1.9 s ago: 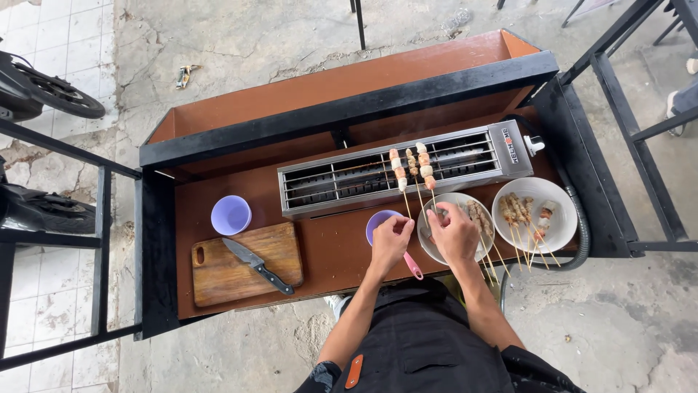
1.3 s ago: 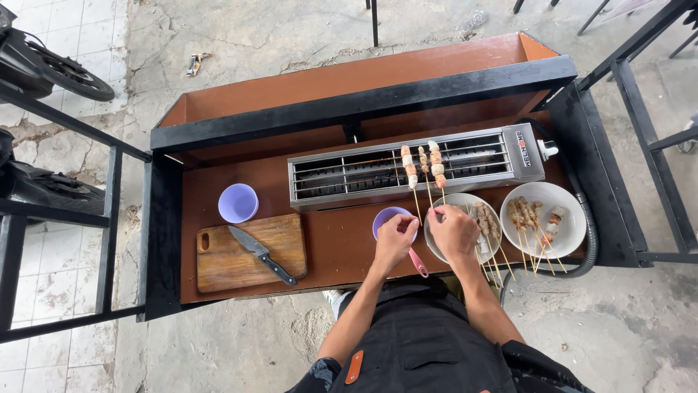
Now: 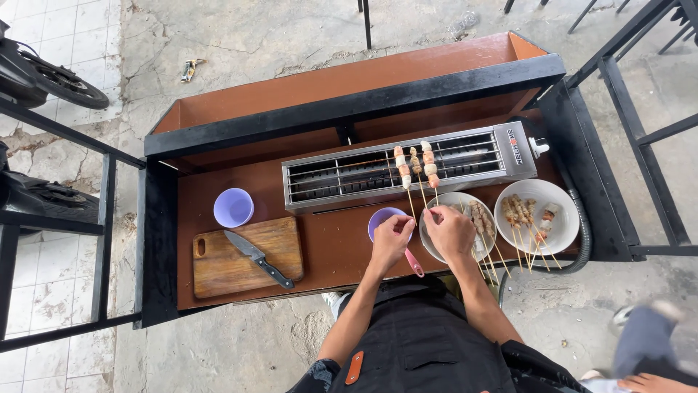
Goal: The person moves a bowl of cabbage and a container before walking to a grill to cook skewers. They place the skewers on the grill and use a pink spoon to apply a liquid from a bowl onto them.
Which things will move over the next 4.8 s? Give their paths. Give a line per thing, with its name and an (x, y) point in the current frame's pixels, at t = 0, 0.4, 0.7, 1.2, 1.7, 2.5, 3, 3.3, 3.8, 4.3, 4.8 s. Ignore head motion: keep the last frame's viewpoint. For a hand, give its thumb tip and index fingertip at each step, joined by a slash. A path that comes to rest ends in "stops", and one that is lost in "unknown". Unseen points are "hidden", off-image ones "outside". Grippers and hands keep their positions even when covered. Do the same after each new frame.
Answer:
right hand: (426, 210)/(432, 211) (430, 209)/(435, 208) (436, 207)/(443, 202) (437, 206)/(441, 207) (443, 201)/(442, 202) (440, 198)/(441, 199) (443, 195)/(444, 196) (441, 196)/(444, 196) (441, 200)/(442, 198) (440, 201)/(438, 200) (443, 199)/(436, 197)

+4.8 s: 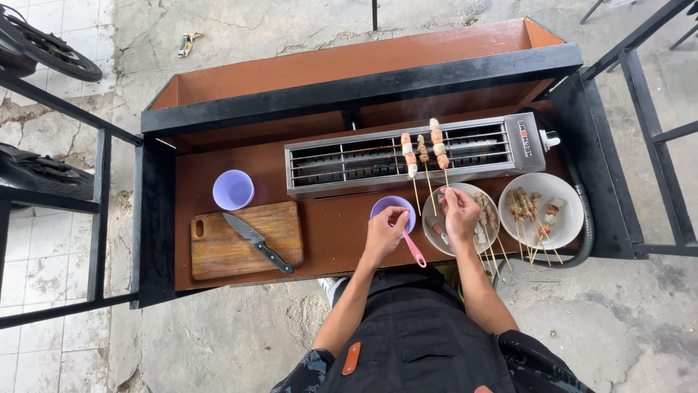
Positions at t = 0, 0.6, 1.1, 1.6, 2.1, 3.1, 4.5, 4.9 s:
left hand: (408, 213)/(407, 212) (408, 213)/(408, 212) (412, 212)/(412, 211) (419, 204)/(415, 207) (421, 200)/(415, 203) (414, 197)/(412, 201) stops
right hand: (448, 191)/(442, 189) (446, 192)/(440, 191) (449, 193)/(441, 192) (448, 193)/(440, 193) (448, 193)/(441, 195) (451, 192)/(445, 194) (463, 193)/(465, 192) (461, 192)/(461, 192)

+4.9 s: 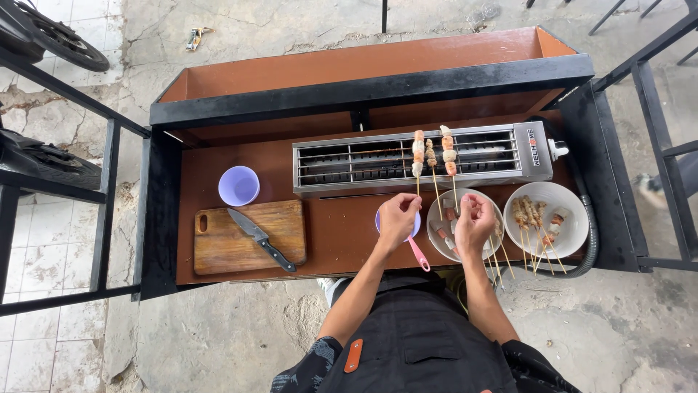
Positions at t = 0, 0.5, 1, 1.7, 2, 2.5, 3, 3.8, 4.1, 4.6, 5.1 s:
left hand: (419, 198)/(418, 199) (418, 196)/(417, 197) (421, 202)/(420, 200) (420, 203)/(417, 202) (420, 203)/(417, 202) (420, 204)/(417, 203) (419, 205)/(416, 204) (419, 210)/(417, 207) (419, 212)/(416, 208) (419, 216)/(417, 214) (420, 215)/(418, 214)
right hand: (466, 197)/(467, 197) (465, 197)/(467, 197) (463, 198)/(464, 197) (457, 199)/(458, 200) (440, 201)/(446, 198) (438, 197)/(441, 198) (438, 197)/(440, 199) (436, 204)/(439, 204) (433, 210)/(438, 210) (431, 218)/(437, 218) (431, 217)/(436, 218)

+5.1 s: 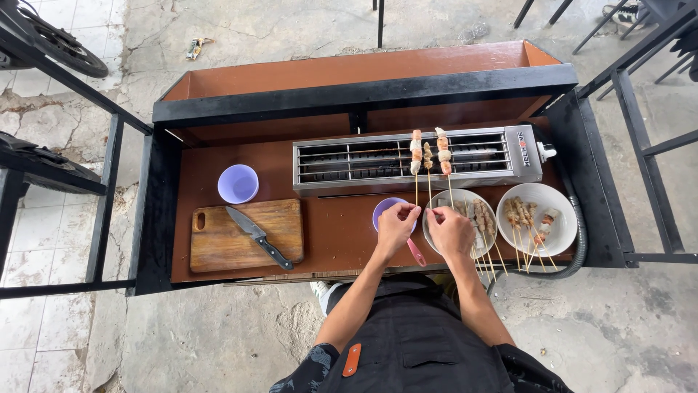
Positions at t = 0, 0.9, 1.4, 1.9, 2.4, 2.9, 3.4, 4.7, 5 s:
right hand: (429, 210)/(433, 212) (431, 209)/(436, 212) (433, 205)/(437, 208) (434, 200)/(440, 204) (435, 201)/(439, 204) (441, 198)/(444, 200) stops

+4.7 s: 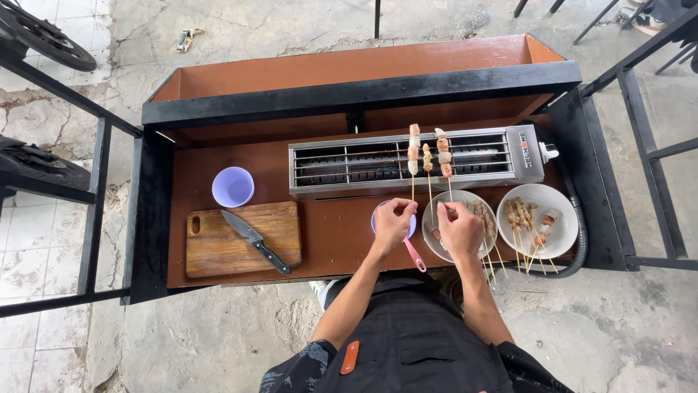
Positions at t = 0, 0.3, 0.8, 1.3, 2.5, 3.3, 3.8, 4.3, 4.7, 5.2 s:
right hand: (440, 205)/(444, 206) (441, 205)/(444, 207) (441, 206)/(445, 207) (440, 205)/(443, 206) (449, 201)/(456, 197) (451, 200)/(450, 201) (442, 198)/(442, 198) stops

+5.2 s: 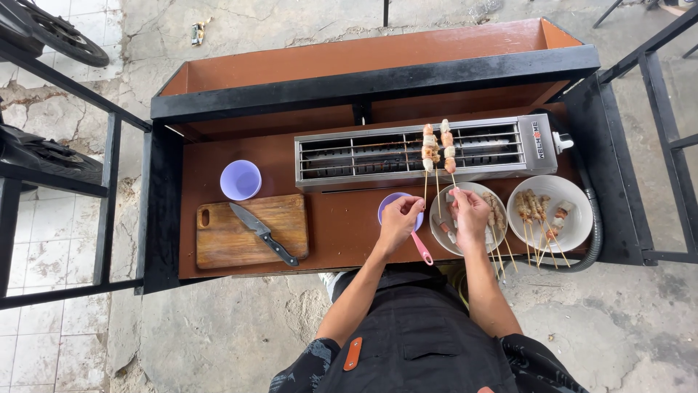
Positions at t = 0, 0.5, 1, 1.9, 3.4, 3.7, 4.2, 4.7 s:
right hand: (456, 190)/(451, 192) (451, 191)/(447, 193) (451, 191)/(457, 188) (435, 196)/(442, 197) (441, 192)/(444, 198) stops

